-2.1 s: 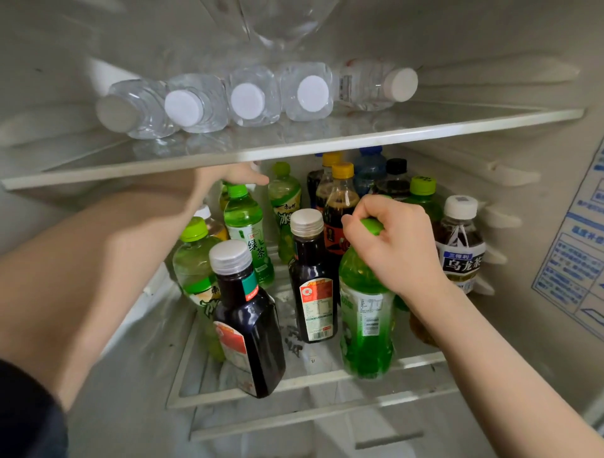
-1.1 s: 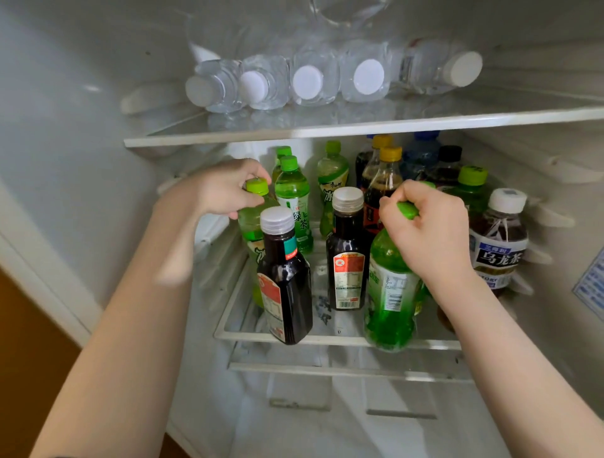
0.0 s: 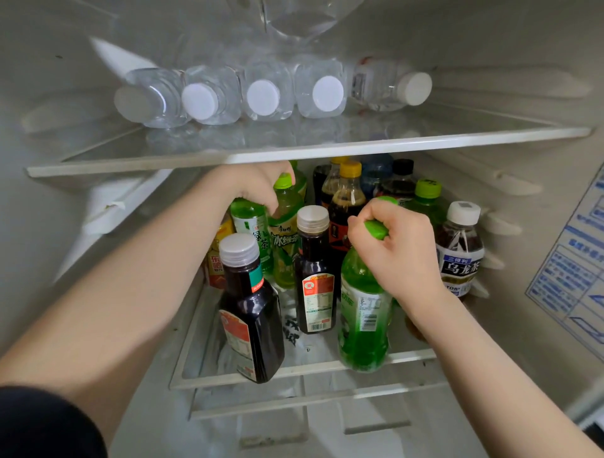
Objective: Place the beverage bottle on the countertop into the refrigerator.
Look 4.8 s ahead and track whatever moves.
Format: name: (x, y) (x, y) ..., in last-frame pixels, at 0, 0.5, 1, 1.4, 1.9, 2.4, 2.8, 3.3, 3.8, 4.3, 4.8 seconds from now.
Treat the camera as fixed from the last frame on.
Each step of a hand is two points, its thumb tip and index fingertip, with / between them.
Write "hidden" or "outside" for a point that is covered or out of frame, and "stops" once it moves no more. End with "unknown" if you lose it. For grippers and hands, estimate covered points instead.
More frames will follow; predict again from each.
pale green iced tea bottle with lime cap: (286, 230) (291, 218) (290, 218) (291, 218) (285, 214) stops
dark square tea bottle with cream label: (315, 274) (315, 274) (315, 274) (315, 274) (315, 274) (318, 275) (302, 268) (295, 261) (296, 261) (299, 260) (306, 261)
left hand: (275, 216)/(292, 186) (284, 208)/(294, 189) (289, 209)/(298, 186) (293, 212)/(297, 189) (289, 193)/(284, 169) (326, 214)/(331, 198) (310, 225)/(288, 216) (295, 215)/(304, 200) (303, 224)/(289, 209) (299, 230)/(303, 206) (289, 222)/(296, 167)

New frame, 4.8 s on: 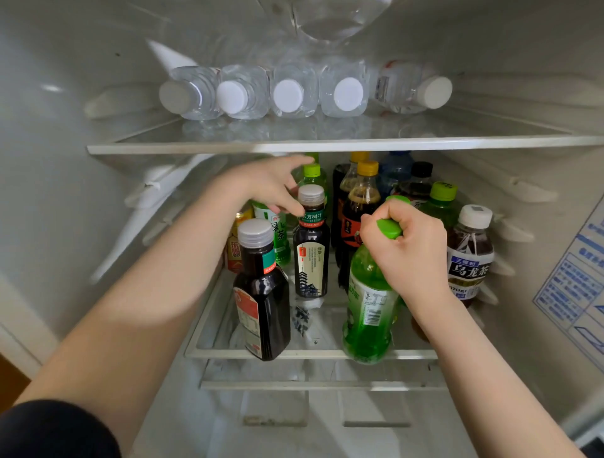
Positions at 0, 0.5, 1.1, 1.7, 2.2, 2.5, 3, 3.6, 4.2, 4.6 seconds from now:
green soda bottle with white barcode label: (373, 297) (370, 301) (372, 304) (389, 302) (378, 306) (376, 311) (377, 311) (375, 304) (379, 299) (355, 319)
dark square tea bottle with blue bird label: (261, 296) (260, 296) (297, 278) (291, 277) (294, 280) (301, 277) (307, 272) (311, 265) (306, 273) (306, 273)
green tea bottle with green and white label: (397, 201) (397, 201) (397, 201) (397, 201) (397, 201) (397, 201) (397, 201) (397, 201) (397, 201) (390, 268)
left hand: (304, 214)/(316, 163) (264, 313)/(272, 258) (316, 300)/(286, 249) (314, 296)/(284, 254) (317, 299)/(273, 256) (317, 317)/(287, 279) (326, 313)/(292, 275) (329, 304)/(297, 272) (375, 301)/(347, 260) (378, 329)/(332, 271)
right hand: (364, 214)/(372, 234) (366, 217)/(370, 236) (374, 222)/(376, 240) (408, 219)/(408, 238) (382, 221)/(386, 242) (372, 228)/(374, 245) (371, 224)/(377, 243) (367, 213)/(372, 232) (394, 221)/(378, 205) (418, 217)/(401, 207)

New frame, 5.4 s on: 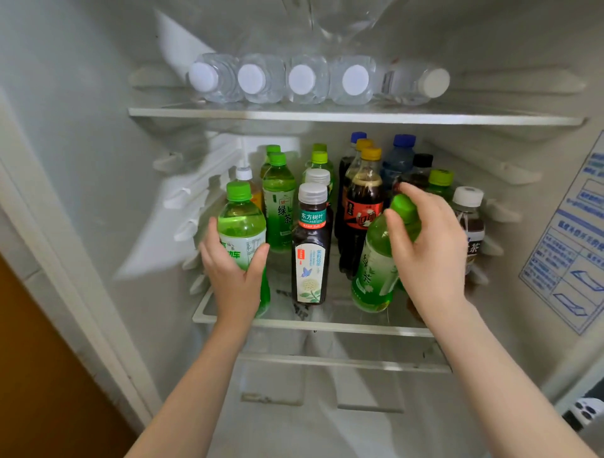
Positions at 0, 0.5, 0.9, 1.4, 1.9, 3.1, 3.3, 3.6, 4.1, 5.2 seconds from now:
green soda bottle with white barcode label: (243, 247) (234, 243) (226, 244) (224, 247) (232, 243) stops
green tea bottle with green and white label: (383, 255) (336, 250) (263, 230) (254, 233) (257, 228) stops
gold energy drink bottle with white cap: (251, 194) (251, 194) (251, 194) (251, 194) (251, 194) (251, 194) (251, 194) (219, 190) (224, 181) (249, 152)
left hand: (265, 244)/(218, 217) (255, 241)/(213, 216) (242, 240)/(191, 206) (235, 242)/(190, 212) (243, 242)/(201, 209) (236, 253)/(197, 228) (232, 253)/(198, 230) (234, 253)/(199, 229) (235, 255)/(203, 231) (239, 256)/(204, 228)
right hand: (391, 211)/(403, 185) (343, 172)/(346, 149) (260, 168)/(261, 149) (242, 183)/(244, 170) (268, 180)/(262, 173) (243, 159)/(249, 153) (238, 170)/(247, 165) (234, 184)/(243, 177) (238, 169)/(252, 155) (309, 129)/(312, 138)

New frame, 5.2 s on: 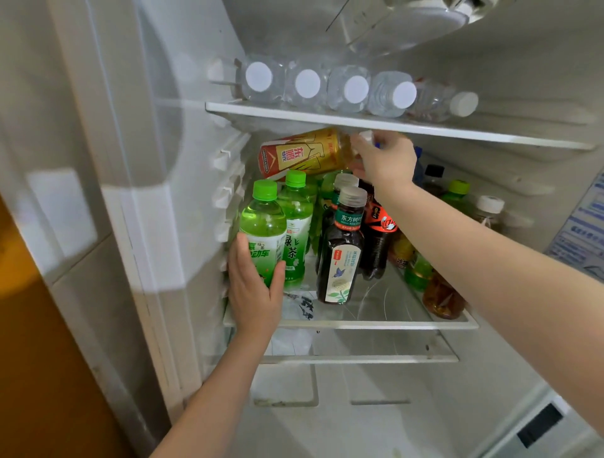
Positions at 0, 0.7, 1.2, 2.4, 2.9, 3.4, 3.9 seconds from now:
green soda bottle with white barcode label: (262, 244) (256, 245) (248, 249) stops
gold energy drink bottle with white cap: (307, 154) (396, 164) (450, 215) (411, 262) (407, 257) (400, 256) (400, 257)
left hand: (279, 257)/(242, 229) (286, 258)/(235, 233) (338, 258)/(325, 236) (350, 283)/(318, 250) (350, 289)/(320, 253) stops
right hand: (353, 135)/(356, 143) (455, 177)/(456, 179) (518, 202)/(523, 194) (403, 220)/(397, 199) (380, 286)/(426, 238) (378, 285)/(413, 248) (378, 285)/(413, 247)

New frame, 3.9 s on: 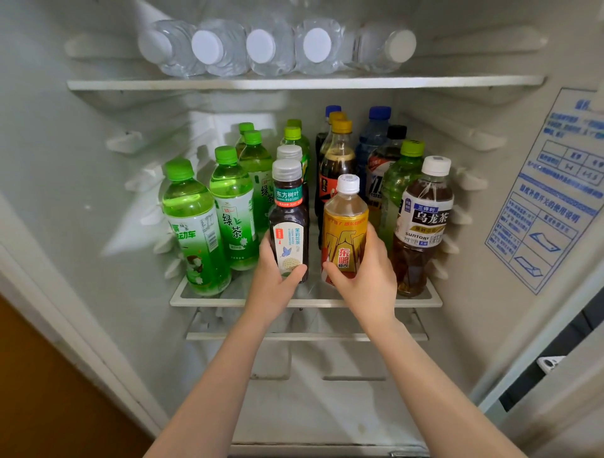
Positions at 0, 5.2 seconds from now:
gold energy drink bottle with white cap: (345, 231) (335, 225)
right hand: (325, 262)/(365, 220) (294, 150)/(292, 173)

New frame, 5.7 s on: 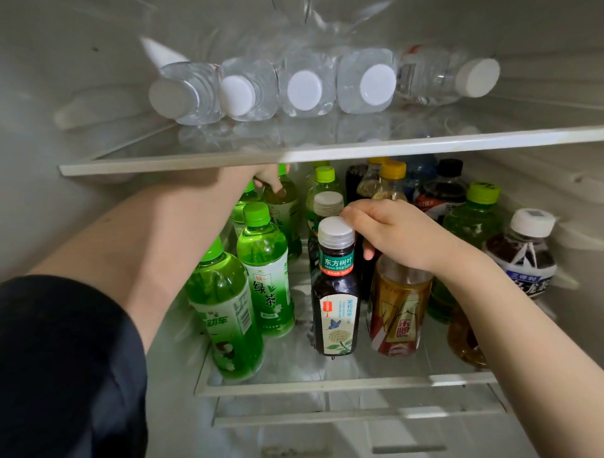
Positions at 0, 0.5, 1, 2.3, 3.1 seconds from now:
green tea bottle with green and white label: (242, 212) (242, 212) (242, 212) (279, 223) (284, 224)

